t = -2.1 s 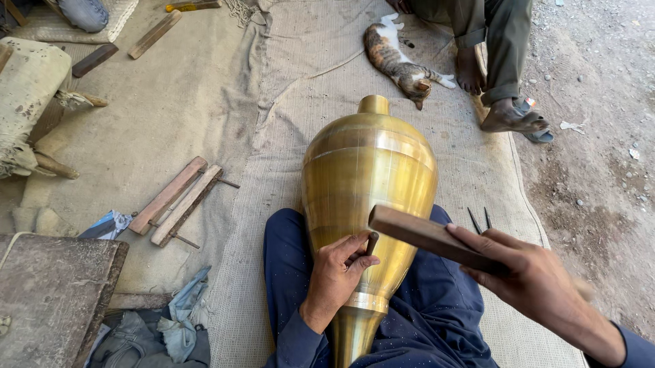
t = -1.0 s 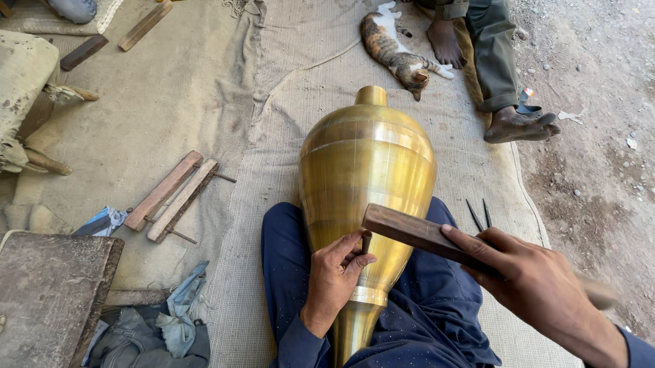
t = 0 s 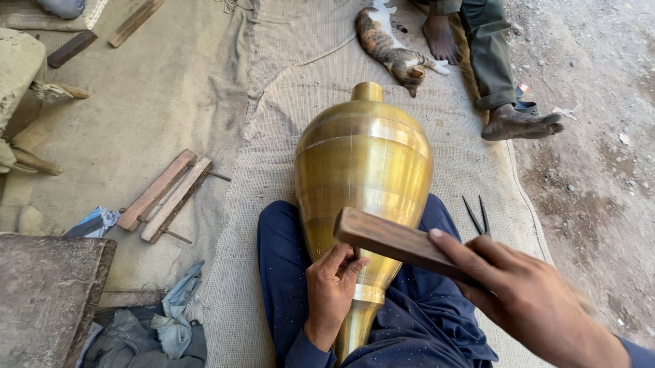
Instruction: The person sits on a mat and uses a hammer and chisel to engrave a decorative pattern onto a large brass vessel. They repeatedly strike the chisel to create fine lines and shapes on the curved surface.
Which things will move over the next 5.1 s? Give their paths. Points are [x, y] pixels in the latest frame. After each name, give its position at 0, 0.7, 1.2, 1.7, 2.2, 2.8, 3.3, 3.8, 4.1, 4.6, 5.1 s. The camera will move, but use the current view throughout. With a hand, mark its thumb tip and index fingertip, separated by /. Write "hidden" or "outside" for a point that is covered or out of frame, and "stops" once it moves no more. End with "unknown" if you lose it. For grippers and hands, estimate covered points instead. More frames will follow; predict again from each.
dark wooden mallet stick: [463, 262] [492, 279] [459, 272] [473, 278] [482, 255] [482, 249] [480, 249] [490, 261] [484, 262] [487, 267] [495, 273]
small metal chisel: [356, 255] [347, 264] [333, 237] [374, 233] [372, 231] [365, 230] [362, 234] [363, 236] [362, 237] [363, 240] [365, 243]
left hand: [369, 258]/[363, 248] [360, 263]/[355, 252] [346, 241]/[335, 219] [378, 247]/[390, 217] [378, 246]/[382, 215] [375, 243]/[370, 213] [374, 247]/[368, 216] [372, 248]/[365, 217] [373, 249]/[366, 218] [375, 252]/[368, 222] [371, 255]/[367, 225]
right hand: [467, 295]/[443, 240] [477, 292]/[427, 255] [440, 293]/[450, 233] [445, 284]/[478, 243] [456, 268]/[482, 215] [460, 262]/[460, 204] [460, 266]/[457, 208] [472, 281]/[453, 232] [461, 280]/[456, 221] [466, 282]/[464, 225] [479, 297]/[464, 250]

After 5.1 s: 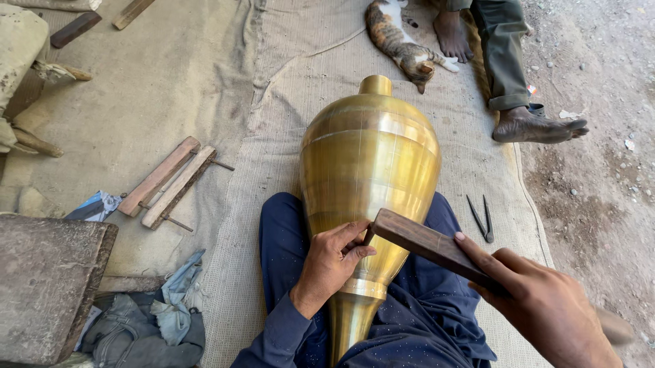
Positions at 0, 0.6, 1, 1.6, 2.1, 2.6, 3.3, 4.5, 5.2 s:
dark wooden mallet stick: [496, 274] [487, 276] [488, 282] [483, 297] [484, 318] [473, 288] [431, 262] [483, 269] [481, 290]
small metal chisel: [366, 239] [366, 244] [367, 247] [369, 253] [372, 260] [334, 255] hidden [352, 244] [381, 257]
left hand: [372, 251]/[370, 221] [376, 255]/[374, 228] [375, 259]/[376, 231] [375, 265]/[381, 241] [373, 272]/[388, 249] [349, 256]/[333, 245] [348, 261]/[337, 255] [367, 253]/[359, 228] [384, 268]/[399, 248]
right hand: [478, 297]/[466, 250] [465, 293]/[475, 230] [467, 294]/[480, 231] [464, 308]/[482, 256] [470, 322]/[501, 281] [455, 304]/[455, 254] [412, 284]/[352, 246] [465, 289]/[451, 234] [462, 298]/[480, 265]

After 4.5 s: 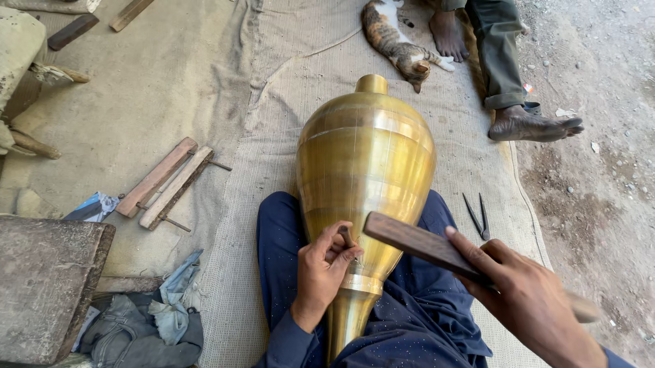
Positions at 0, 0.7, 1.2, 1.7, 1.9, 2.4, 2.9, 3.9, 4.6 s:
dark wooden mallet stick: [479, 266] [477, 287] [475, 270] [432, 256] [467, 239] [465, 255] [475, 297] [456, 250] [491, 243]
small metal chisel: [349, 242] [378, 255] [364, 247] [349, 251] [343, 253] [353, 252] [377, 259] [335, 263] [341, 244]
left hand: [364, 252]/[356, 227] [380, 265]/[396, 246] [370, 257]/[370, 234] [351, 258]/[341, 245] [357, 256]/[344, 241] [366, 258]/[359, 236] [377, 270]/[390, 248] [353, 255]/[344, 243] [357, 249]/[342, 227]
right hand: [461, 286]/[447, 232] [459, 295]/[476, 262] [458, 293]/[455, 245] [439, 278]/[402, 233] [456, 247]/[405, 216] [458, 277]/[442, 212] [457, 310]/[475, 269] [448, 268]/[386, 233] [467, 260]/[446, 216]

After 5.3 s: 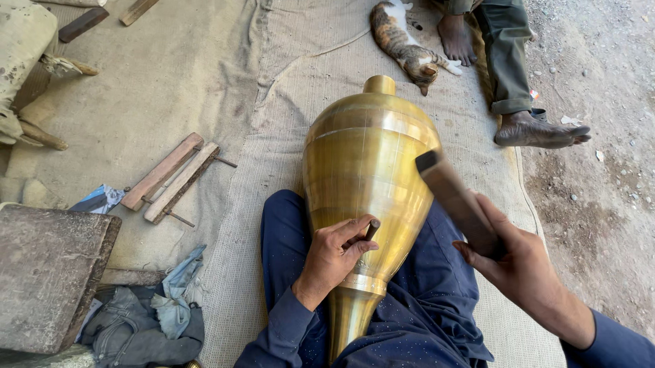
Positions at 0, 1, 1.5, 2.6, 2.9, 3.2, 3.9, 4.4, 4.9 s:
dark wooden mallet stick: [481, 230] [480, 248] [493, 248] [452, 234] [505, 249] [503, 244] [430, 225] [507, 242] [488, 259]
small metal chisel: [368, 235] [369, 239] [360, 245] [349, 244] [359, 240] [348, 229] [358, 228] [364, 227] [377, 231]
left hand: [376, 246]/[375, 214] [376, 250]/[377, 222] [371, 249]/[366, 230] [363, 244]/[354, 237] [373, 244]/[364, 230] [361, 233]/[349, 213] [359, 235]/[348, 227] [374, 234]/[367, 216] [379, 242]/[389, 216]
right hand: [460, 247]/[472, 183] [463, 266]/[466, 205] [461, 268]/[435, 215] [436, 257]/[401, 209] [476, 263]/[430, 219] [473, 257]/[450, 206] [442, 242]/[383, 199] [464, 255]/[438, 203] [465, 261]/[495, 218]

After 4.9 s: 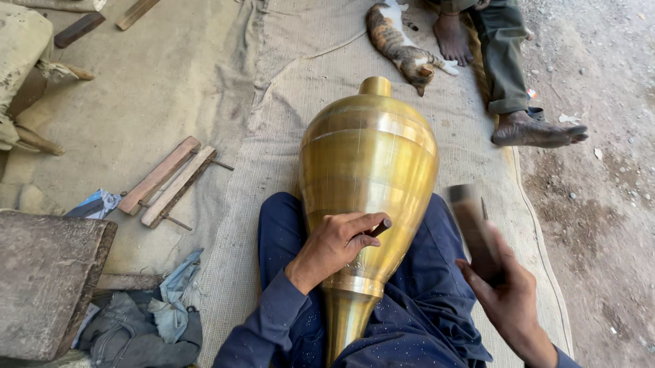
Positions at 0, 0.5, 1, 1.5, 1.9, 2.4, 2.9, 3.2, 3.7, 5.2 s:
dark wooden mallet stick: [486, 259] [481, 249] [482, 240] [470, 230] [506, 255] [502, 262] [478, 301] hidden hidden [479, 298]
small metal chisel: [375, 232] [375, 229] [348, 236] [350, 239] [363, 233] [361, 235] [286, 246] [297, 234] [296, 233] [341, 215]
left hand: [377, 243]/[386, 217] [382, 241]/[385, 216] [358, 241]/[345, 228] [363, 239]/[353, 232] [371, 241]/[364, 214] [370, 244]/[364, 219] [294, 241]/[282, 230] [304, 235]/[289, 226] [303, 235]/[289, 222] [348, 224]/[344, 202]
right hand: [463, 262]/[493, 218] [462, 266]/[468, 213] [465, 246]/[402, 212] [447, 249]/[405, 209] [467, 276]/[447, 223] [478, 284]/[464, 234] [466, 295]/[477, 276] [460, 254]/[459, 231] [446, 127]/[411, 126] [465, 294]/[475, 299]

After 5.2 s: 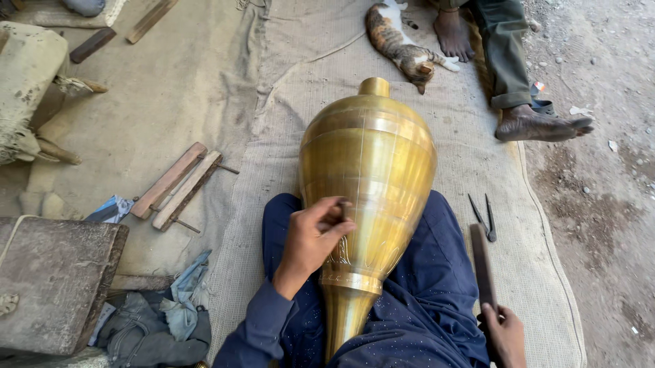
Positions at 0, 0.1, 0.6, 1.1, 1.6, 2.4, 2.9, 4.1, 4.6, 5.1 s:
dark wooden mallet stick: [487, 296] [499, 287] [484, 282] [475, 285] [488, 276] [485, 267] [496, 264] [491, 271] [490, 275] [486, 277]
small metal chisel: [344, 215] [363, 216] [388, 225] [389, 225] [386, 225] [376, 225] [373, 226] [368, 232] stops
left hand: [351, 224]/[346, 202] [371, 225]/[370, 199] [389, 238]/[406, 214] [389, 241]/[405, 215] [388, 238]/[402, 210] [383, 236]/[386, 205] [380, 237]/[379, 207] [377, 242]/[372, 213] [379, 245]/[376, 214] [378, 247]/[377, 218]
right hand: [473, 292]/[484, 297] [480, 282]/[483, 289] [463, 294]/[492, 259] [463, 297]/[486, 258] [467, 291]/[490, 248] [466, 285]/[474, 233] [468, 278]/[473, 227] [471, 289]/[466, 232] [472, 291]/[466, 236] [468, 290]/[465, 238]

